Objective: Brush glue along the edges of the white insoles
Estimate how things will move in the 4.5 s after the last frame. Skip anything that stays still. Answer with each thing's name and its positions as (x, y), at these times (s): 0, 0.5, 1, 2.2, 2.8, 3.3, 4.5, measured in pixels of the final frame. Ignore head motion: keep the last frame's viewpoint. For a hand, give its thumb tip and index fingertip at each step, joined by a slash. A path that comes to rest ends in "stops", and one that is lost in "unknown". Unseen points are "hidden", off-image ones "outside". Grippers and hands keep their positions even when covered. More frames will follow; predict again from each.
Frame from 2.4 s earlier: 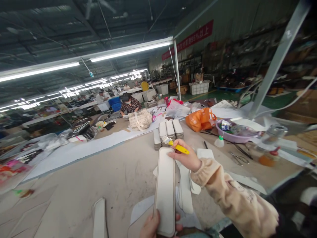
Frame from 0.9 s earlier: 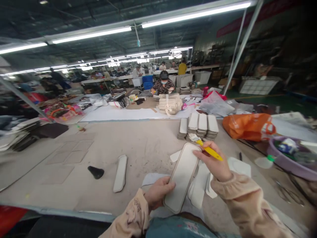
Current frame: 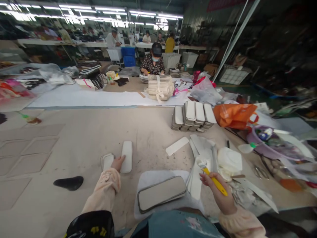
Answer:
yellow-handled glue brush: (214, 180) (198, 183) (199, 187) (184, 190) (163, 209) (165, 200) (164, 198)
right hand: (206, 179)/(209, 178) (190, 183)/(191, 179) (193, 188)/(193, 184) (181, 189)/(178, 192) (162, 213)/(160, 212) (162, 199)/(160, 204) (162, 200)/(159, 202)

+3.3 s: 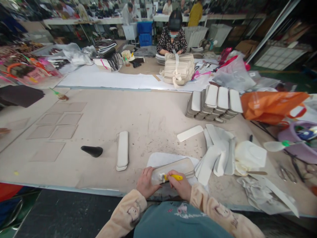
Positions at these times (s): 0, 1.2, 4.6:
yellow-handled glue brush: (172, 177) (171, 176) (254, 165)
left hand: (159, 186)/(155, 169) (155, 184)/(153, 169) (222, 172)/(214, 172)
right hand: (170, 176)/(167, 179) (170, 177)/(166, 178) (239, 179)/(244, 173)

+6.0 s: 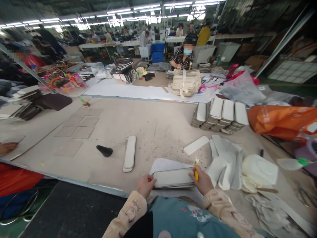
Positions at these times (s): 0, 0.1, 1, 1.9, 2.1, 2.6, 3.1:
yellow-handled glue brush: (197, 171) (197, 171) (198, 170) (201, 169) (201, 170) (202, 171) (204, 152)
rounded insole panel with grey border: (174, 178) (174, 179) (174, 179) (174, 178) (175, 178) (175, 178) (185, 170)
left hand: (154, 179)/(153, 182) (155, 180)/(154, 182) (156, 179)/(154, 173) (158, 178)/(153, 173) (158, 178)/(153, 173) (156, 181)/(152, 173) (180, 173)/(177, 167)
right hand: (193, 174)/(194, 173) (193, 174)/(194, 173) (194, 173)/(195, 172) (196, 172)/(197, 169) (195, 172)/(198, 171) (195, 173)/(198, 172) (195, 163)/(202, 155)

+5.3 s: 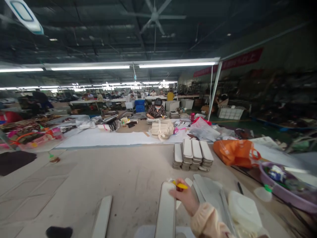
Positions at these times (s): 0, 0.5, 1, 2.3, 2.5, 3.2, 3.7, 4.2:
yellow-handled glue brush: (180, 185) (182, 187) (182, 193) (187, 195) (187, 195) (186, 197) (191, 207) (196, 229)
rounded insole panel with grey border: (166, 212) (167, 204) (165, 237) outside outside outside (109, 228) (101, 221)
thin white insole strip: (166, 212) (167, 204) (165, 237) outside outside outside (109, 228) (101, 221)
right hand: (171, 190)/(177, 186) (171, 195)/(178, 189) (170, 203)/(177, 193) (176, 197)/(183, 195) (176, 197)/(183, 195) (176, 199)/(182, 195) (183, 214)/(189, 207) (189, 234)/(193, 232)

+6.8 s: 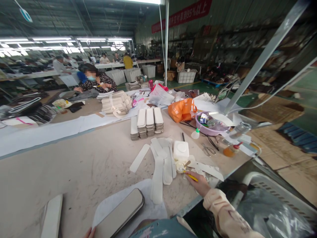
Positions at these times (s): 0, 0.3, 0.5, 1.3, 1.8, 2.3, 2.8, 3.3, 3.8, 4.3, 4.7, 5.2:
yellow-handled glue brush: (189, 175) (190, 173) (189, 169) (203, 174) (126, 210) (94, 232) (126, 204) (110, 221) (113, 220) (139, 197) (131, 197) (132, 203)
right hand: (187, 176)/(185, 174) (188, 173)/(185, 171) (186, 170)/(185, 168) (202, 171)/(199, 170) (128, 203)/(129, 206) (88, 232)/(95, 232) (121, 203)/(126, 204) (104, 219)/(111, 220) (108, 219)/(113, 220) (134, 196)/(138, 197) (126, 196)/(129, 199) (127, 202)/(131, 203)

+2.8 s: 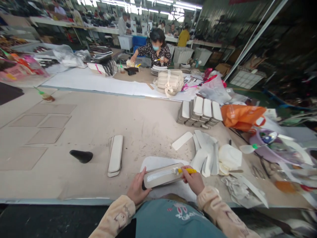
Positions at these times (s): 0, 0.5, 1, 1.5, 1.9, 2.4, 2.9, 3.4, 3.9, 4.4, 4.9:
yellow-handled glue brush: (184, 171) (175, 174) (172, 175) (196, 172) (189, 168) (190, 172) (166, 173) (180, 169) (200, 169) (228, 176) (235, 183)
left hand: (148, 188)/(145, 167) (150, 189)/(146, 167) (149, 188)/(146, 168) (148, 187)/(146, 167) (148, 186)/(146, 168) (149, 188)/(146, 167) (149, 189)/(146, 167) (148, 188)/(145, 167) (148, 188)/(146, 168) (170, 151)/(170, 148) (177, 147)/(176, 147)
right hand: (182, 168)/(181, 170) (173, 171)/(173, 174) (169, 172)/(169, 175) (192, 169)/(191, 171) (186, 165)/(184, 168) (188, 170)/(186, 172) (165, 170)/(164, 173) (177, 166)/(177, 169) (199, 166)/(196, 168) (238, 176)/(229, 175) (243, 184)/(233, 181)

